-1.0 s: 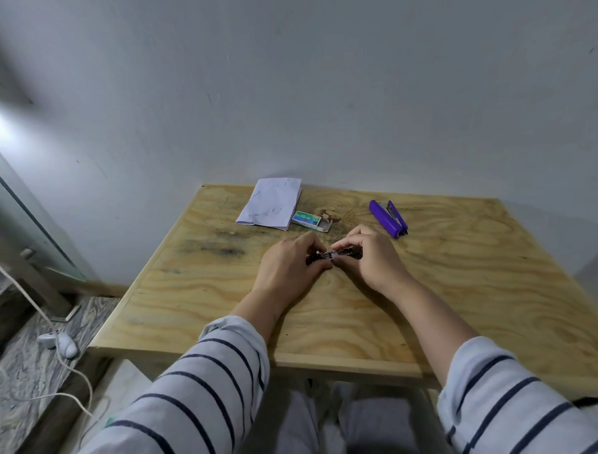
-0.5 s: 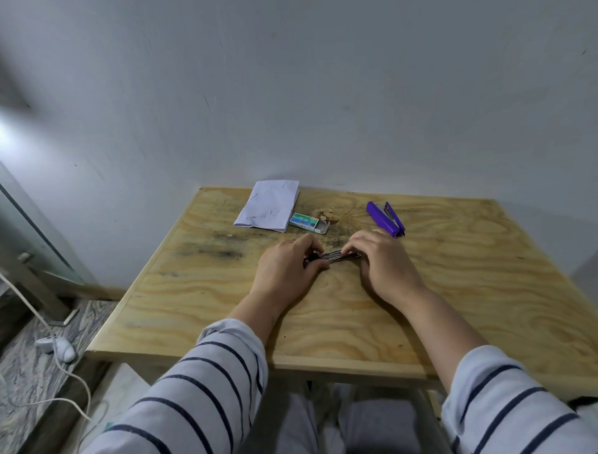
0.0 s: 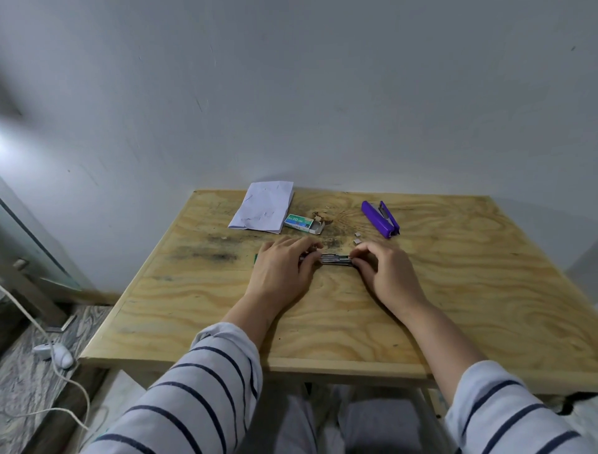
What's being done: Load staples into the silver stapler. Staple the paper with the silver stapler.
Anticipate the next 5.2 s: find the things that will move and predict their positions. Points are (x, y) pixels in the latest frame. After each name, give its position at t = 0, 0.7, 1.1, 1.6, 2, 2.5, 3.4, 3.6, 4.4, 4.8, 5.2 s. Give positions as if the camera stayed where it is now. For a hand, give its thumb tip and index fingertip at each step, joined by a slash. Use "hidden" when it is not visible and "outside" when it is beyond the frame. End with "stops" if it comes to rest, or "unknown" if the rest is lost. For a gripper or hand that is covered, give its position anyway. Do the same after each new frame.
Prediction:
silver stapler with green tips: (327, 258) (326, 261) (325, 261) (305, 260) (314, 247) (321, 238) (321, 224) (327, 219) (356, 208) (326, 227) (317, 223)
folded white paper: (263, 207) (263, 207) (263, 207) (263, 207) (263, 207) (263, 207) (259, 191) (274, 213) (306, 217) (281, 185) (288, 179)
left hand: (318, 250)/(319, 244) (323, 255)/(324, 244) (325, 258)/(321, 251) (274, 262)/(264, 256) (298, 244)/(288, 229) (302, 228)/(297, 212) (233, 185)/(234, 178) (244, 192)/(252, 185) (305, 225)/(289, 203) (283, 194)/(276, 185) (291, 189)/(285, 183)
right hand: (352, 260)/(351, 254) (346, 261)/(345, 257) (347, 259)/(343, 256) (350, 261)/(342, 255) (336, 230)/(336, 219) (331, 208)/(334, 234) (307, 221)/(319, 207) (323, 213)/(317, 225) (324, 216)/(347, 197) (300, 243)/(322, 207) (288, 244)/(311, 201)

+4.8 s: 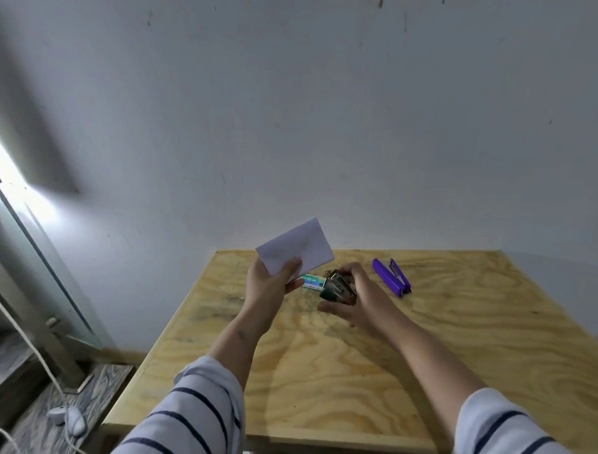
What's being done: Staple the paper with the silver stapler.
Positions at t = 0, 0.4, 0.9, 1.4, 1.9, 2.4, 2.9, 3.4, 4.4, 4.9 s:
silver stapler with green tips: (338, 288) (330, 286) (330, 280) (330, 274) (338, 271) (343, 284) (343, 290) (354, 276) (351, 263) (355, 265)
folded white paper: (295, 250) (301, 245) (307, 248) (305, 251) (300, 261) (313, 280) (308, 306) (304, 292) (267, 307) (267, 307)
small green and blue staple box: (313, 282) (313, 282) (313, 282) (313, 282) (313, 282) (313, 282) (313, 282) (313, 282) (319, 280) (325, 281)
left hand: (297, 258)/(291, 250) (305, 254)/(299, 248) (309, 258)/(308, 255) (309, 263)/(305, 255) (309, 273)/(303, 263) (303, 269)/(276, 252) (331, 280)/(319, 280) (290, 280)/(287, 268) (315, 279)/(313, 269) (318, 280)/(314, 268)
right hand: (314, 305)/(334, 268) (302, 306)/(323, 265) (303, 289)/(325, 260) (308, 273)/(321, 261) (333, 265)/(322, 261) (331, 281)/(332, 274) (330, 293)/(329, 290) (352, 283)/(350, 278) (352, 261)/(353, 260) (349, 280)/(341, 274)

